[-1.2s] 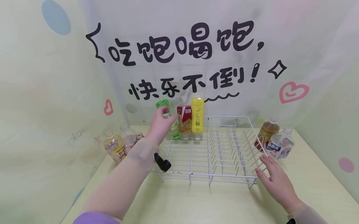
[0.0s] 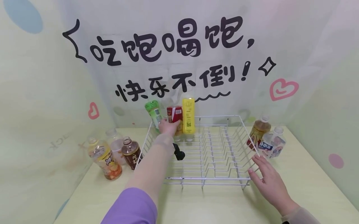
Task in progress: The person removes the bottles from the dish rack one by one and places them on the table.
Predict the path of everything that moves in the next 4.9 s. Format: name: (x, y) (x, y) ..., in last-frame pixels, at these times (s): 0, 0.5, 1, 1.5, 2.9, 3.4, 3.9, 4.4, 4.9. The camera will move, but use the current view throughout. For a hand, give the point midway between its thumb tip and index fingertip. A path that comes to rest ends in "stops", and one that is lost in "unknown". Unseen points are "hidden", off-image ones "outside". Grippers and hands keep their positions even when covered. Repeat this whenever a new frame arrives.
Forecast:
red and gold labeled bottle: (175, 117) (175, 116) (175, 116) (173, 114) (182, 113) (187, 119) (191, 124) (189, 128) (190, 129)
left hand: (168, 120) (172, 125) (172, 124) (170, 121) (172, 120) (176, 122) (177, 125) (181, 128) (182, 129)
right hand: (245, 163) (245, 163) (245, 163) (245, 162) (244, 161) (234, 144) (207, 127) (187, 129) (187, 129)

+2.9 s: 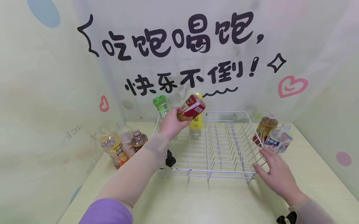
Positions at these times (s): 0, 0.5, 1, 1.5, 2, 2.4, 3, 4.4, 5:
red and gold labeled bottle: (191, 108) (195, 114) (198, 120) (197, 124) (197, 125) (198, 125) (200, 125) (249, 124) (286, 131)
left hand: (181, 115) (184, 118) (186, 121) (189, 123) (191, 125) (192, 124) (194, 124) (152, 152) (152, 159)
right hand: (251, 156) (242, 140) (215, 123) (196, 124) (195, 124) (195, 124) (200, 123) (250, 128) (278, 136)

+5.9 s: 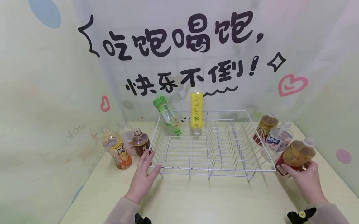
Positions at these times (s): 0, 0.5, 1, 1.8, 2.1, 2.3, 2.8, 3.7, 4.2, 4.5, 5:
red and gold labeled bottle: (295, 157) (289, 157) (288, 156) (286, 154) stops
yellow labeled bottle: (196, 111) (196, 111) (196, 111) (196, 111) (196, 111) (196, 111) (196, 111) (196, 111) (190, 105) (191, 106) (192, 103)

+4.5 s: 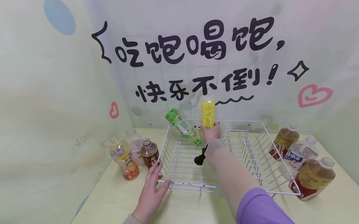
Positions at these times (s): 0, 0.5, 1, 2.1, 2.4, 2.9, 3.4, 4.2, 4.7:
yellow labeled bottle: (208, 118) (211, 115) (211, 109) (211, 124) (213, 131) (212, 134) (211, 134) (193, 120) (165, 126)
left hand: (161, 171) (161, 170) (161, 169) (189, 138) (203, 133) (204, 133) (201, 133) (181, 126) (161, 132)
right hand: (202, 124) (203, 122) (205, 116) (215, 128) (215, 132) (212, 134) (209, 134) (227, 124) (230, 127)

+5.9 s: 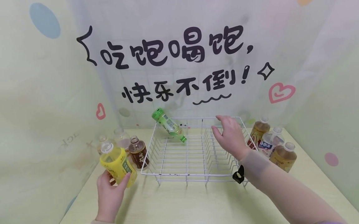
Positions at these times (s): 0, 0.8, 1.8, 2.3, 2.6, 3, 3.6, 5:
green plastic bottle: (169, 124) (169, 124) (169, 124) (163, 123) (164, 122) (165, 121) (164, 120) (186, 125)
left hand: (118, 169) (118, 175) (109, 178) (105, 180) (105, 180) (105, 180) (101, 178) (181, 127)
right hand: (209, 121) (210, 123) (176, 125) (171, 129) (170, 128) (168, 127) (166, 129) (188, 127)

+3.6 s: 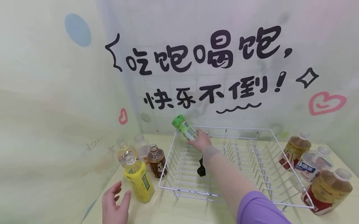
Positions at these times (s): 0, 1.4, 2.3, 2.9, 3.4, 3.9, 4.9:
green plastic bottle: (187, 131) (213, 137) (220, 142) (220, 141) (221, 133) (213, 146) (107, 194)
left hand: (120, 185) (203, 137) (210, 141) (208, 141) (206, 139) (204, 152) (112, 191)
right hand: (186, 136) (211, 137) (217, 140) (223, 146) (258, 164) (280, 183) (281, 185)

